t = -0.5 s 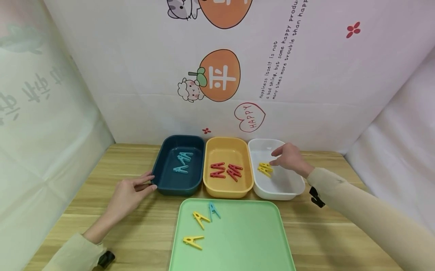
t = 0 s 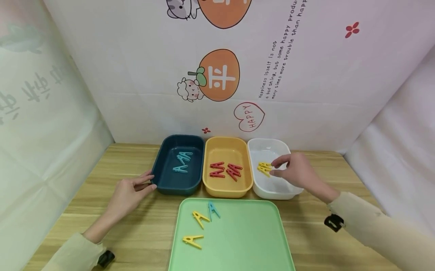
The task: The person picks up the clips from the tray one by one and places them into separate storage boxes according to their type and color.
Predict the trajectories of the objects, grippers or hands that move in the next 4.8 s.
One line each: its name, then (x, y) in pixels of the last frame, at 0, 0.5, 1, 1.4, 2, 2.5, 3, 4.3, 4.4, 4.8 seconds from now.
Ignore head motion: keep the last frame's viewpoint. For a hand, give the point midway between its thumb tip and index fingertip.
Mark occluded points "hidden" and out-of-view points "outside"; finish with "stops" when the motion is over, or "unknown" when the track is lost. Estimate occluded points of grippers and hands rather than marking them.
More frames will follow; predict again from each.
light blue plastic clip: (213, 209) (213, 209) (213, 209) (213, 209) (213, 209) (213, 209) (222, 213) (229, 217) (229, 217) (231, 219)
right hand: (275, 170) (262, 200) (242, 218) (228, 219) (214, 215) (217, 214) (229, 217) (238, 222) stops

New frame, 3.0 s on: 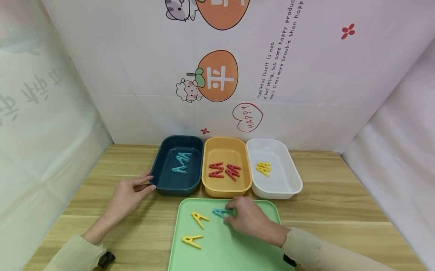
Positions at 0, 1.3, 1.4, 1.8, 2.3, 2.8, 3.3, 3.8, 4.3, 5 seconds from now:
light blue plastic clip: (222, 213) (228, 217) (228, 217) (230, 219) (235, 220) (239, 218) (243, 209) (240, 192) (222, 174) (194, 160)
right hand: (228, 217) (237, 221) (237, 222) (240, 221) (245, 220) (249, 218) (253, 209) (250, 194) (232, 175) (203, 161)

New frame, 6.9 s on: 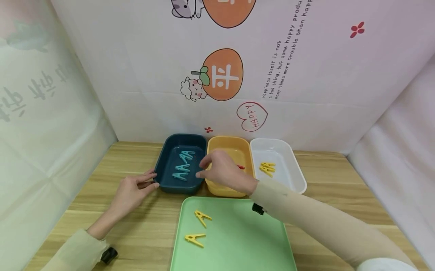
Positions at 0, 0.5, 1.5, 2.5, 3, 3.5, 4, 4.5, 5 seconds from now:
yellow plastic clip: (202, 217) (202, 217) (202, 217) (202, 216) (213, 216) (216, 218) (226, 218) (231, 218) (239, 219)
right hand: (201, 172) (224, 201) (228, 221) (203, 221) (217, 221) (223, 223) (231, 220) (240, 222) (248, 218)

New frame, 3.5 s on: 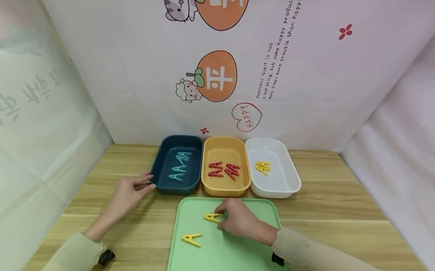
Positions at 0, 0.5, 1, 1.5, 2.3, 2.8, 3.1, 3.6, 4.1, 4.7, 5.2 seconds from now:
yellow plastic clip: (213, 218) (222, 218) (228, 217) (235, 218) (256, 191) (268, 174) (270, 168) (267, 165) (260, 175) stops
right hand: (219, 223) (227, 219) (236, 221) (244, 217) (266, 191) (277, 175) (278, 170) (276, 165) (273, 165) (278, 176) (272, 203)

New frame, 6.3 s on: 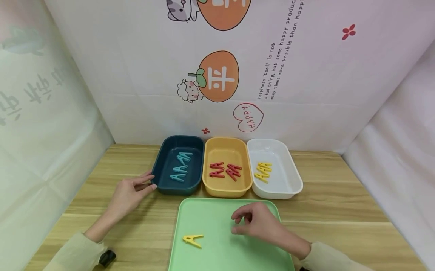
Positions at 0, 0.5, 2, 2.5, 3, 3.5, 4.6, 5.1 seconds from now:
yellow plastic clip: (192, 239) (192, 239) (204, 231) (222, 227) (229, 225) (230, 224) (243, 201) (260, 178)
right hand: (236, 226) (215, 232) (212, 235) (230, 231) (239, 227) (239, 225) (255, 203) (271, 180)

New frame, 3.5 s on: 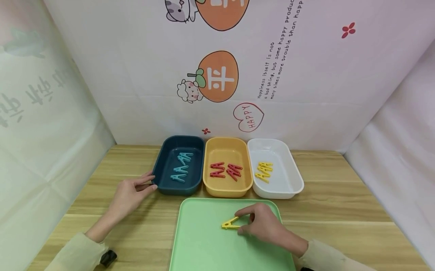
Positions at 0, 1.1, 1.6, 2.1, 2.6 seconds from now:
yellow plastic clip: (230, 224) (244, 201) (261, 178) (276, 166) (280, 163)
right hand: (240, 225) (255, 202) (271, 180) (285, 167) (289, 165)

